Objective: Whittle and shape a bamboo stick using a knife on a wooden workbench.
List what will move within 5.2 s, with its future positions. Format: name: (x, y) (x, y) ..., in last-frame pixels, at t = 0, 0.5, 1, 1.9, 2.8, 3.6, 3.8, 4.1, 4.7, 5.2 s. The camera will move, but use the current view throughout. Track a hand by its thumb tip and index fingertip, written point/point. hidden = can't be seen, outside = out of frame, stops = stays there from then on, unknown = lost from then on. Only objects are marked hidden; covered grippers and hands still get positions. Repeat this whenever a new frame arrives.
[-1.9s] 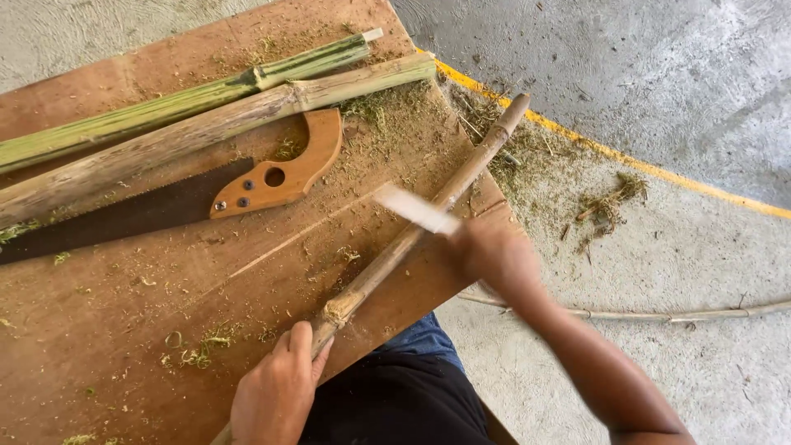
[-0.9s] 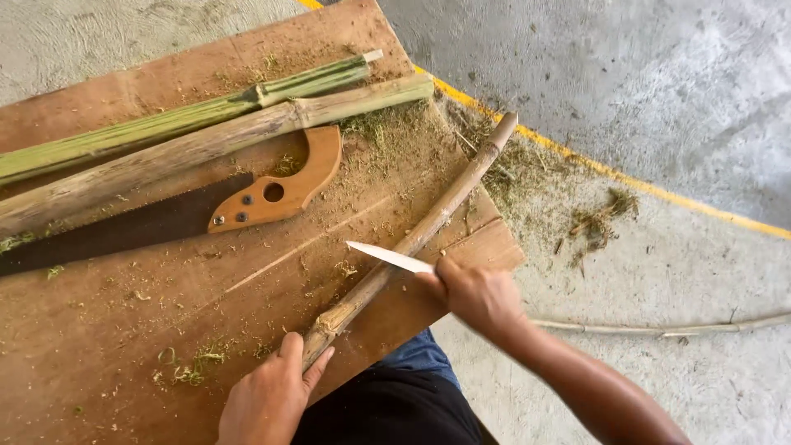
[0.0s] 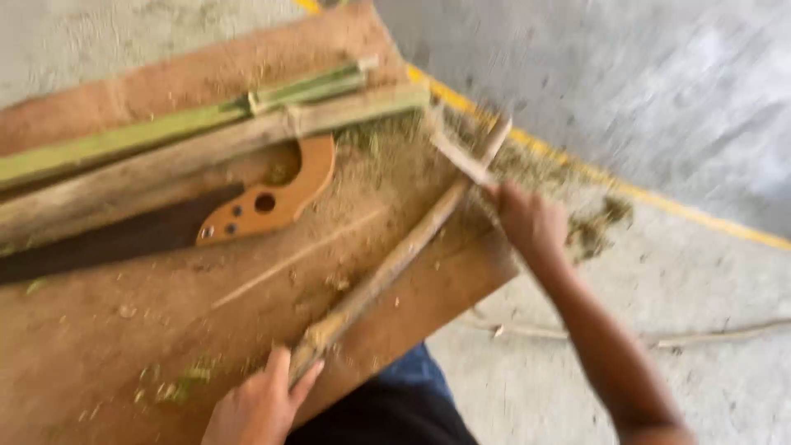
thin curved tan bamboo stick: (374, 284) (378, 285) (384, 272) (371, 288) (371, 290) (373, 285) (372, 297) (372, 290) (368, 287) (367, 295)
knife with pointed steel blade: (473, 169) (469, 183) (499, 151) (489, 169) (488, 177) (498, 162) (561, 165) (497, 178) (485, 182) (488, 171)
left hand: (315, 364)/(284, 364) (320, 372)/(291, 381) (323, 365)/(288, 369) (305, 383)/(278, 373) (306, 388)/(285, 368) (307, 389)/(292, 355) (303, 378)/(287, 344) (306, 384)/(288, 361) (308, 381)/(288, 357) (310, 386)/(283, 366)
right hand: (488, 189)/(510, 207) (500, 201)/(505, 211) (507, 177)/(520, 200) (502, 187)/(519, 211) (503, 193)/(522, 221) (514, 181)/(527, 212) (570, 177)/(574, 208) (511, 201)/(525, 229) (504, 198)/(519, 223) (504, 190)/(525, 220)

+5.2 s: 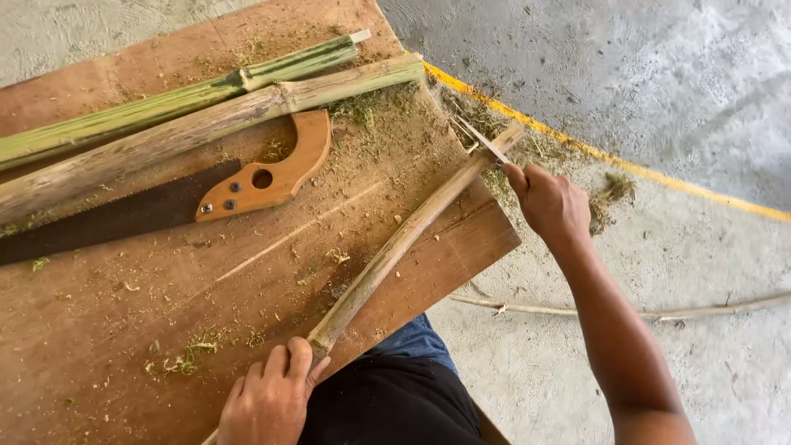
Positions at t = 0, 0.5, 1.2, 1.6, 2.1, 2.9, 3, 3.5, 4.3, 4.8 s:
knife with pointed steel blade: (494, 151) (523, 110) (513, 127) (516, 149) (498, 153) (507, 158) (503, 160) (568, 159) (534, 146) (543, 125)
left hand: (318, 360)/(292, 340) (319, 363)/(291, 345) (332, 355)/(304, 341) (334, 363)/(302, 347) (337, 350)/(306, 349) (338, 354)/(306, 349) (337, 351)/(306, 347) (340, 355)/(309, 347) (341, 360)/(312, 353) (341, 350)/(310, 346)
right hand: (510, 170)/(531, 200) (532, 145)/(539, 174) (530, 148)/(531, 187) (524, 166)/(524, 196) (510, 174)/(524, 204) (519, 181)/(534, 211) (516, 183)/(536, 213) (573, 170)/(571, 192) (543, 163)/(551, 198) (553, 143)/(563, 168)

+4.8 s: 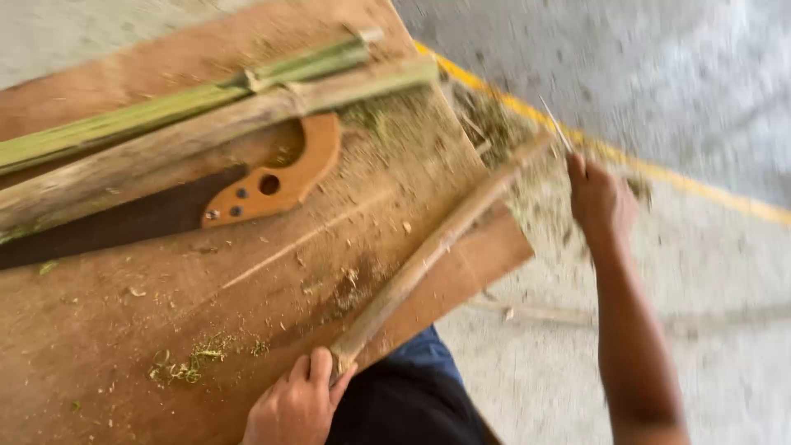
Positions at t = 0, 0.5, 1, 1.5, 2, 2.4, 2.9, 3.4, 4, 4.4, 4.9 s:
knife with pointed steel blade: (562, 137) (533, 152) (547, 161) (512, 164) (593, 149) (519, 170) (576, 153) (543, 142) (551, 152) (524, 170) (521, 173)
left hand: (348, 364)/(316, 358) (351, 370)/(321, 363) (340, 364)/(307, 349) (346, 355)/(313, 346) (344, 354)/(310, 347) (348, 353)/(314, 361) (352, 358)/(317, 360) (349, 356)/(315, 363) (353, 356)/(320, 353) (355, 352)/(329, 328) (354, 350)/(327, 327)
right hand: (572, 157)/(581, 182) (543, 170)/(564, 202) (552, 178)/(546, 206) (524, 185)/(544, 217) (597, 162)/(602, 200) (532, 190)/(556, 223) (584, 170)/(591, 208) (555, 160)/(576, 196) (562, 174)/(579, 210) (539, 193)/(564, 224) (535, 195)/(564, 221)

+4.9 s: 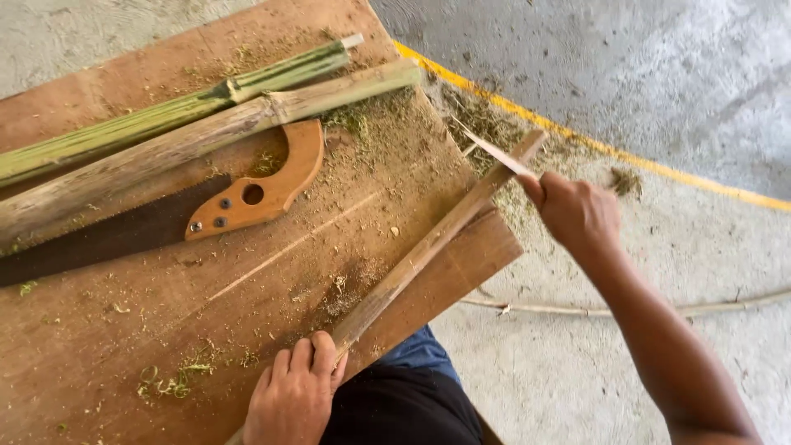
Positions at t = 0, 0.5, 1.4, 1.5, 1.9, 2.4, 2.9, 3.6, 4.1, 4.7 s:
thin curved tan bamboo stick: (388, 290) (390, 284) (383, 280) (383, 279) (384, 281) (384, 280) (387, 281) (384, 277) (389, 269) (385, 277)
knife with pointed steel blade: (508, 161) (515, 153) (502, 154) (500, 154) (524, 141) (503, 160) (505, 155) (506, 153) (547, 112) (518, 137)
left hand: (343, 351)/(313, 329) (344, 346)/(314, 325) (337, 344)/(314, 336) stops
right hand: (522, 182)/(553, 208) (529, 171)/(562, 198) (517, 176)/(534, 206) (514, 175)/(535, 208) (531, 158)/(551, 188) (519, 177)/(545, 212) (523, 175)/(547, 207) (527, 176)/(554, 206) (558, 131)/(574, 157) (544, 164)/(553, 168)

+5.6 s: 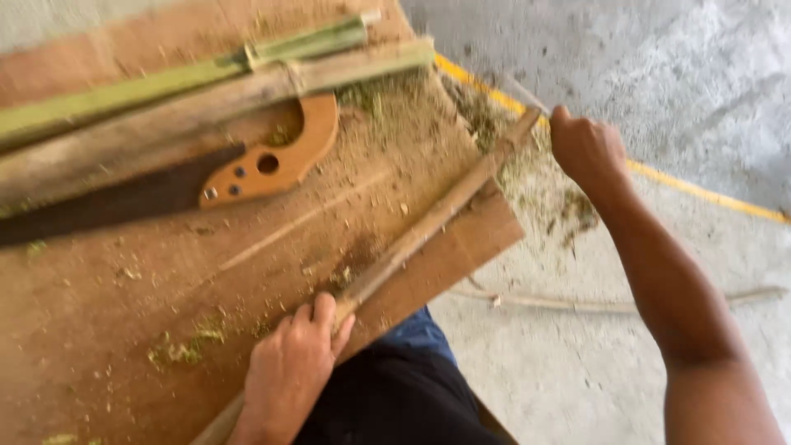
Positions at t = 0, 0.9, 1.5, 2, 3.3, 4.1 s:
thin curved tan bamboo stick: (394, 257) (392, 269) (392, 278) (383, 265) (383, 267) (388, 289)
knife with pointed steel blade: (535, 103) (504, 153) (548, 136) (522, 134) (524, 137) (548, 178)
left hand: (351, 325)/(320, 324) (353, 322)/(318, 314) (352, 319)/(323, 303) (348, 317)/(315, 307) (353, 311)/(316, 305) (349, 315)/(316, 298)
right hand: (560, 128)/(568, 134) (529, 182)/(534, 187) (558, 165)/(562, 169) (531, 164)/(535, 164) (527, 166)/(531, 170) (552, 156)/(554, 160)

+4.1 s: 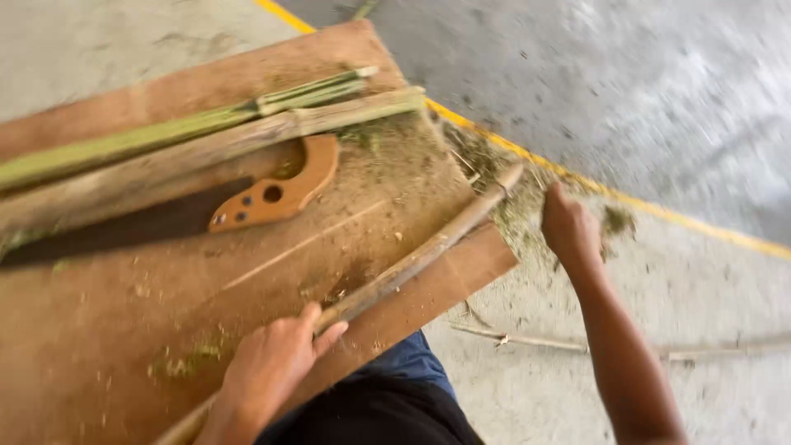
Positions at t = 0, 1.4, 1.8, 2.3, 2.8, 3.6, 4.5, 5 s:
thin curved tan bamboo stick: (381, 287) (382, 279) (378, 271) (378, 274) (382, 272) (387, 262) stops
knife with pointed steel blade: (544, 179) (536, 139) (513, 162) (511, 164) (531, 146) (548, 149) (512, 174) (520, 174)
left hand: (341, 312)/(311, 296) (348, 334)/(307, 304) (349, 321)/(315, 302) (349, 320)/(316, 301) (347, 322)/(317, 298) (344, 315)/(316, 290) stops
right hand: (547, 158)/(550, 161) (540, 170)/(546, 179) (524, 178)/(532, 191) (527, 178)/(531, 187) (540, 168)/(545, 170) (543, 169)/(547, 176) (519, 194)/(525, 200) (526, 193)/(531, 194)

